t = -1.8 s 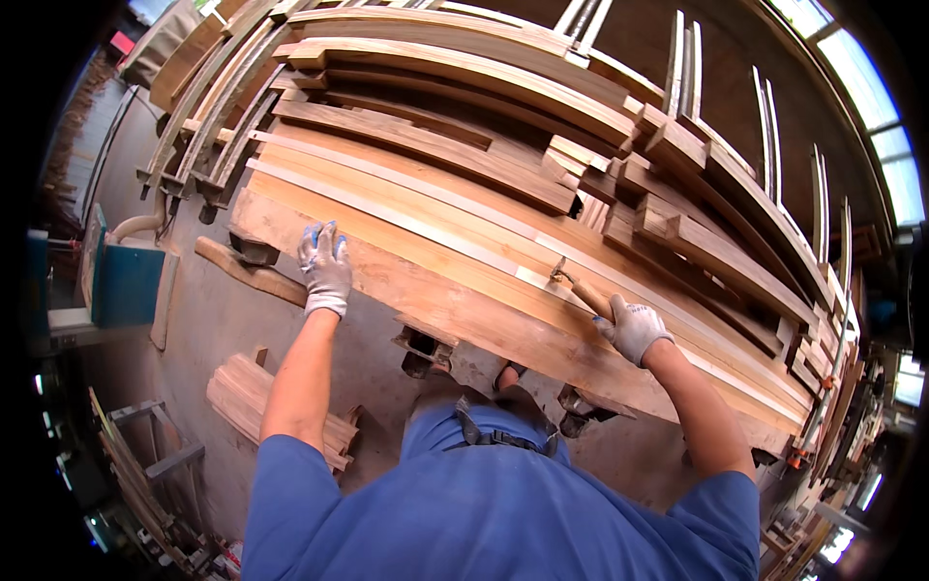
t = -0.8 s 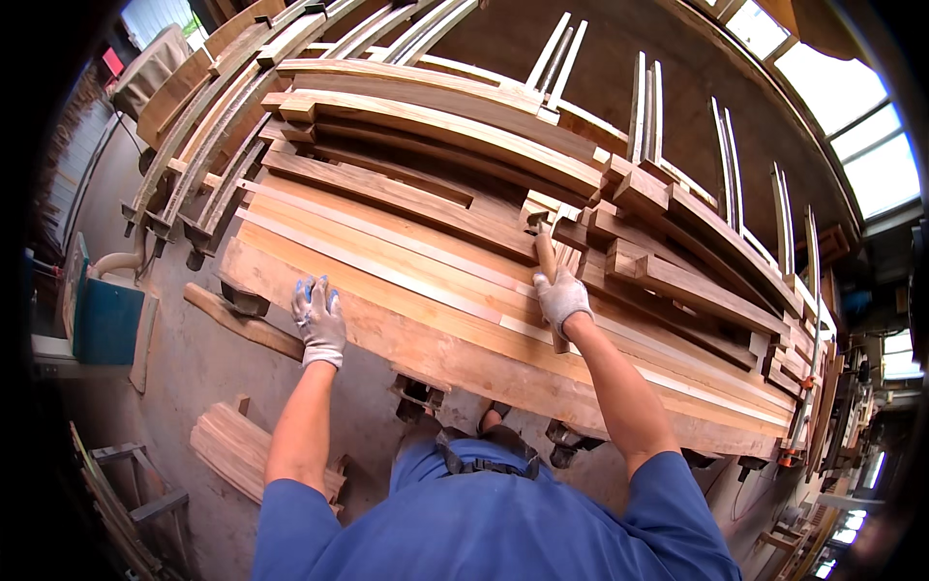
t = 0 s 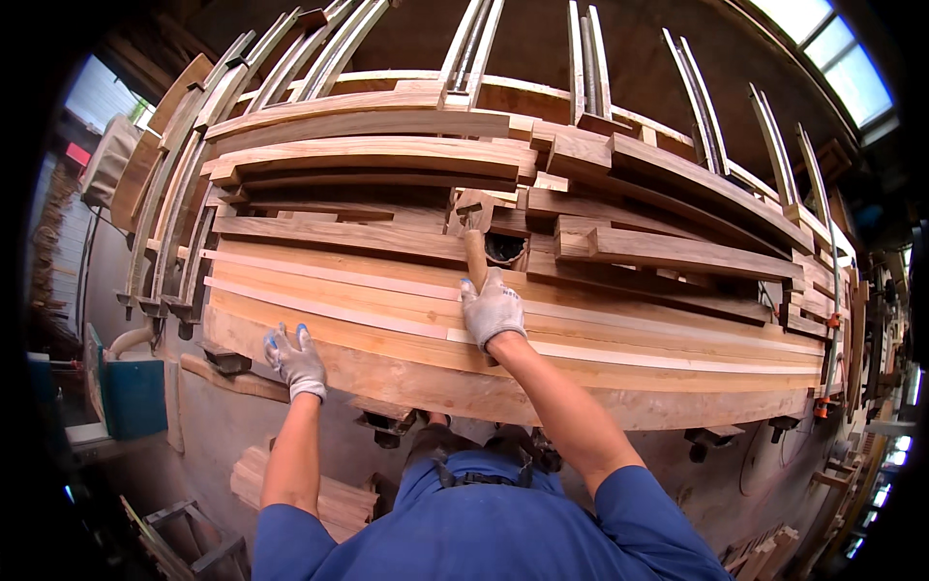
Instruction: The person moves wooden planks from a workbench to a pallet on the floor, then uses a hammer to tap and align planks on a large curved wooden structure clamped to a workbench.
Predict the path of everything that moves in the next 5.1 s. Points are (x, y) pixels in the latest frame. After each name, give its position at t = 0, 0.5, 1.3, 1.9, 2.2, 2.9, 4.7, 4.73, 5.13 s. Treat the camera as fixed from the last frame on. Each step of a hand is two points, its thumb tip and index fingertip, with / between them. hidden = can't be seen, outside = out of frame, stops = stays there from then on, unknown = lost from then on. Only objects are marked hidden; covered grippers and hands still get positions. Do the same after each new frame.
wooden-handled metal scraper: (478, 267) (482, 268) (494, 287) (573, 431) (603, 412) (679, 406) (552, 326) (554, 327) (629, 343)
left hand: (301, 330)/(280, 325) (303, 330)/(281, 325) (311, 326)/(285, 319) (395, 326)/(385, 291) (464, 375)/(440, 342) (463, 366)/(433, 345) (477, 368)/(437, 362) stops
right hand: (464, 285)/(487, 284) (470, 281)/(490, 280) (478, 296)/(493, 307) (561, 447)/(570, 452) (605, 434)/(613, 433) (675, 419)/(679, 422) (561, 345)/(574, 331) (562, 345)/(576, 330) (636, 360)/(647, 346)

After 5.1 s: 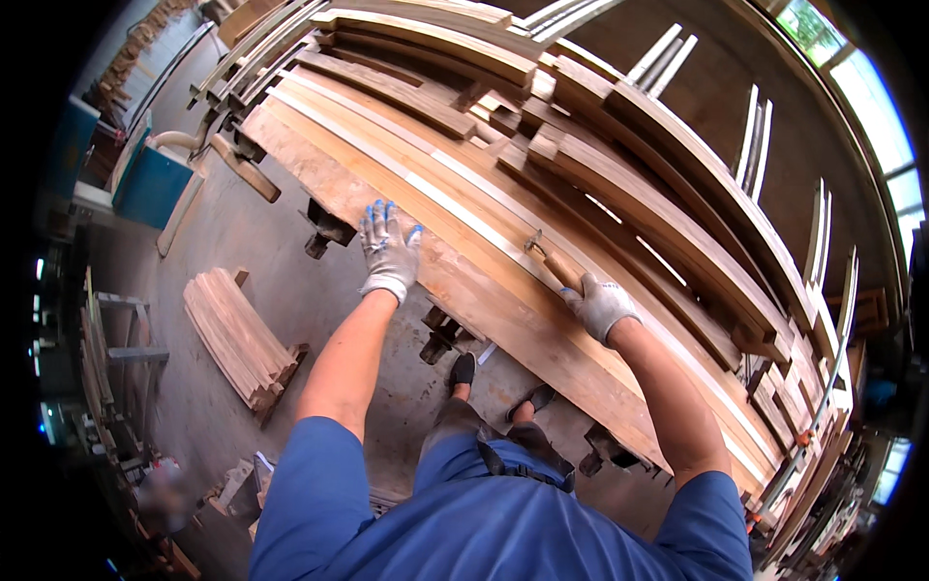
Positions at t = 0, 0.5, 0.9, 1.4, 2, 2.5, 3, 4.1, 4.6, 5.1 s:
wooden-handled metal scraper: (566, 276) (637, 347) (673, 386) (710, 431) (717, 435) (724, 431) (750, 461) (768, 387) stops
left hand: (417, 232)/(389, 204) (404, 228)/(381, 204) (397, 239)/(376, 215) (382, 243)/(369, 221) (402, 289)/(391, 266) (501, 475)/(492, 466) (523, 485)/(518, 480) (533, 481)/(528, 483) (537, 480)/(531, 482) (622, 492)/(623, 480)
right hand: (565, 293)/(586, 295) (634, 365)/(649, 364) (671, 403)/(682, 402) (707, 443)/(715, 445) (713, 445)/(717, 447) (724, 443)/(729, 440) (747, 473)/(752, 472) (767, 389)/(765, 393) stops

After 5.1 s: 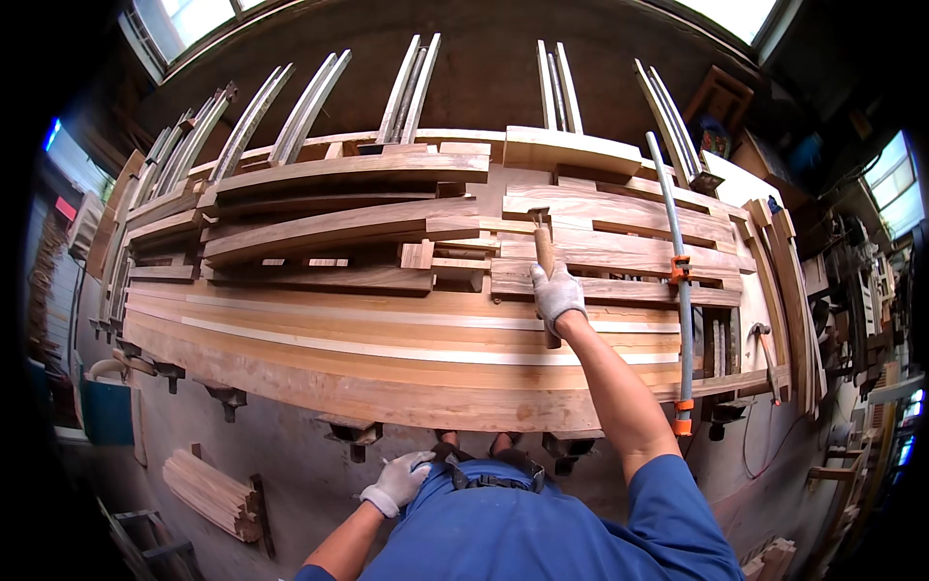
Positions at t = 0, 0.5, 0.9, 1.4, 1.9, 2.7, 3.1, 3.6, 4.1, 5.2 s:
wooden-handled metal scraper: (546, 263) (516, 285) (536, 338) (627, 357) (650, 348) (620, 350) (565, 355) (626, 332) (653, 320) (637, 322)
left hand: (429, 468)/(432, 455) (457, 468)/(455, 452) (484, 428)/(477, 394) (602, 385)/(604, 347) (630, 367)/(632, 341) (596, 370)/(603, 343) (535, 380)/(538, 348) (603, 359)/(603, 325) (638, 339)/(637, 313) (618, 338)/(620, 313)
right hand: (535, 269)/(550, 278) (504, 288)/(511, 300) (524, 335)/(525, 342) (619, 351)/(605, 359) (639, 341)/(628, 349) (610, 341)/(598, 352) (551, 346)/(538, 358) (615, 327)/(601, 334) (646, 314)/(634, 322) (629, 316)/(615, 327)

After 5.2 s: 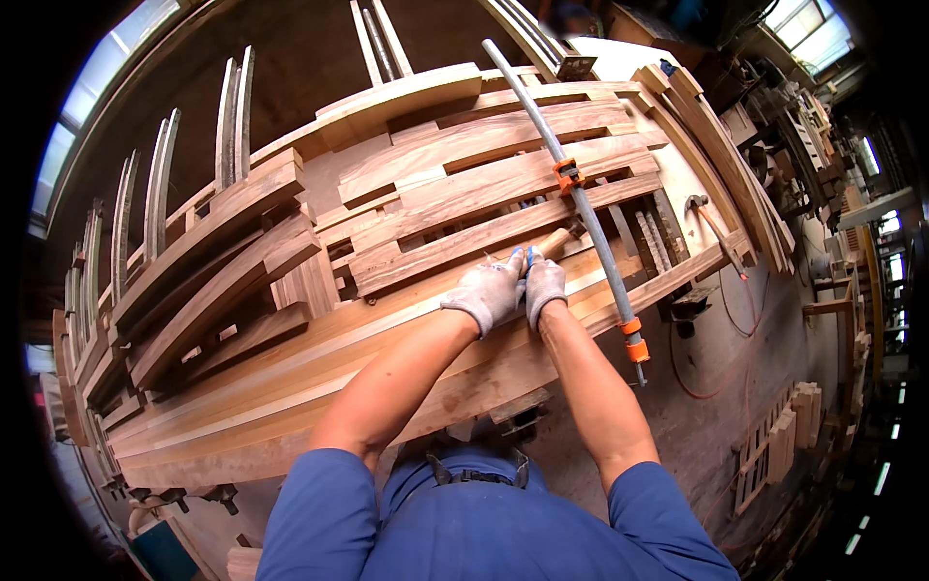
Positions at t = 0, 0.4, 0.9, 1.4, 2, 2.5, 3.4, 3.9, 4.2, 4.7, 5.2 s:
wooden-handled metal scraper: (541, 251) (490, 270) (448, 291) (549, 247) (540, 262) (451, 302) (316, 343) (394, 218) (408, 223) (411, 253) (414, 302)
left hand: (523, 280)/(517, 250) (465, 306)/(460, 271) (432, 336)/(420, 296) (541, 284)/(528, 247) (524, 302)/(513, 267) (430, 354)/(419, 313) (325, 399)/(298, 370) (366, 344)/(349, 322) (371, 333)/(345, 303) (373, 330)/(351, 305) (358, 246)/(341, 228)
right hand: (531, 246)/(522, 263) (477, 265)/(468, 284) (437, 289)/(431, 305) (544, 243)/(533, 256) (528, 260)/(519, 273) (439, 303)/(434, 319) (301, 360)/(309, 367) (382, 227)/(395, 236) (396, 232)/(410, 242) (404, 248)/(413, 272) (416, 283)/(404, 318)

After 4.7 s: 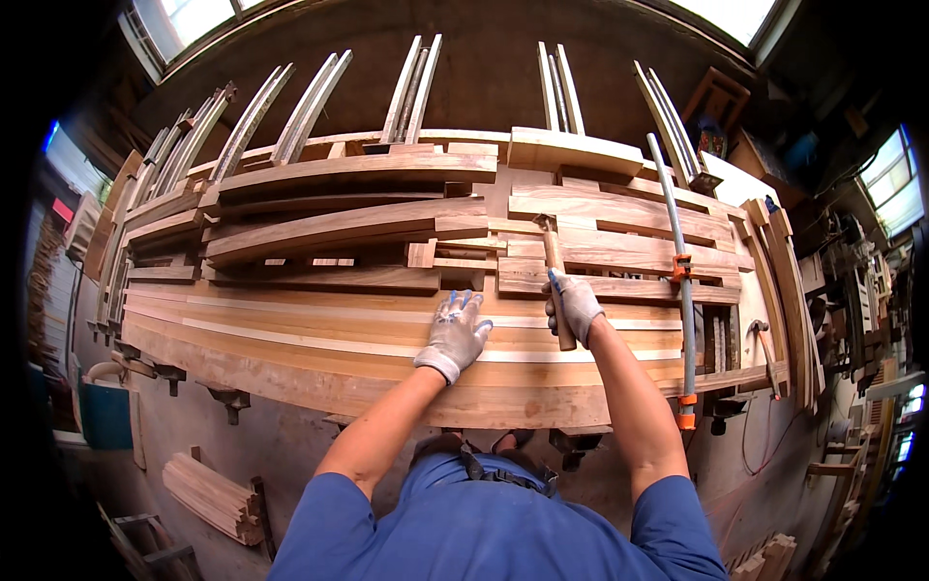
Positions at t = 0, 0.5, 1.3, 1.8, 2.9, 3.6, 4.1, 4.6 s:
wooden-handled metal scraper: (556, 276) (560, 310) (618, 373) (611, 407) (549, 466) (604, 509) (600, 543) outside
left hand: (488, 325)/(476, 297) (528, 249)/(517, 229) (512, 249)/(523, 223) (481, 294)/(477, 270) (518, 430)/(521, 401) (513, 501)/(517, 486) (417, 508)/(408, 507) (436, 472)/(437, 468)
right hand: (553, 269)/(550, 291) (570, 296)/(544, 320) (629, 368)/(602, 385) (622, 402)/(593, 418) (528, 477)/(533, 471) (592, 517)/(597, 517) (586, 548)/(592, 549) outside

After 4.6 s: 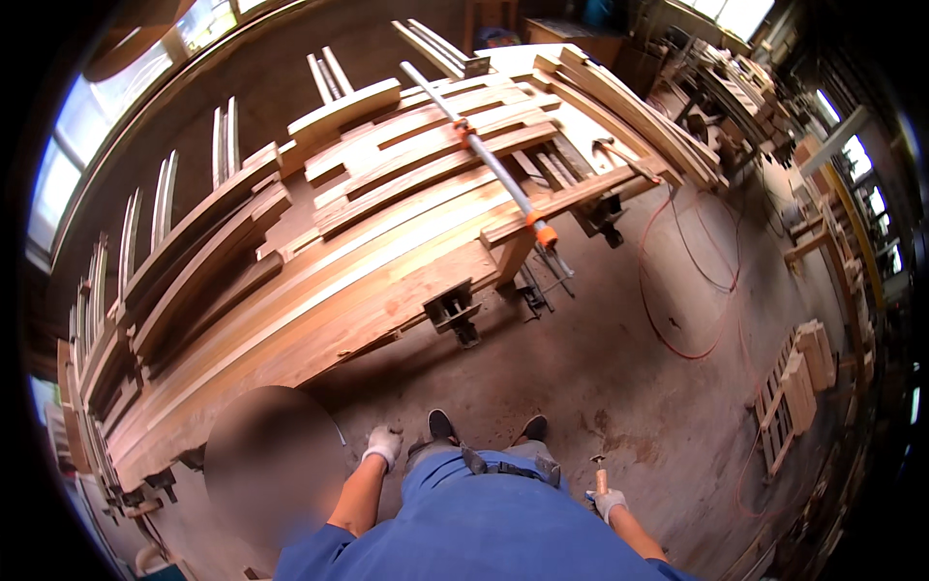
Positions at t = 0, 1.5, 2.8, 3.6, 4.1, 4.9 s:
wooden-handled metal scraper: (602, 488) (636, 432) (640, 440) (641, 472) (679, 453) (696, 470)
left hand: (396, 438)/(397, 435) (387, 375)/(381, 369) (385, 343)/(407, 346) (467, 398)/(466, 411) (548, 387)/(546, 379) (643, 333)/(633, 339)
right hand: (587, 491)/(591, 495) (624, 436)/(630, 442) (628, 447)/(631, 450) (629, 472)/(630, 479) (670, 453)/(667, 459) (692, 464)/(688, 468)

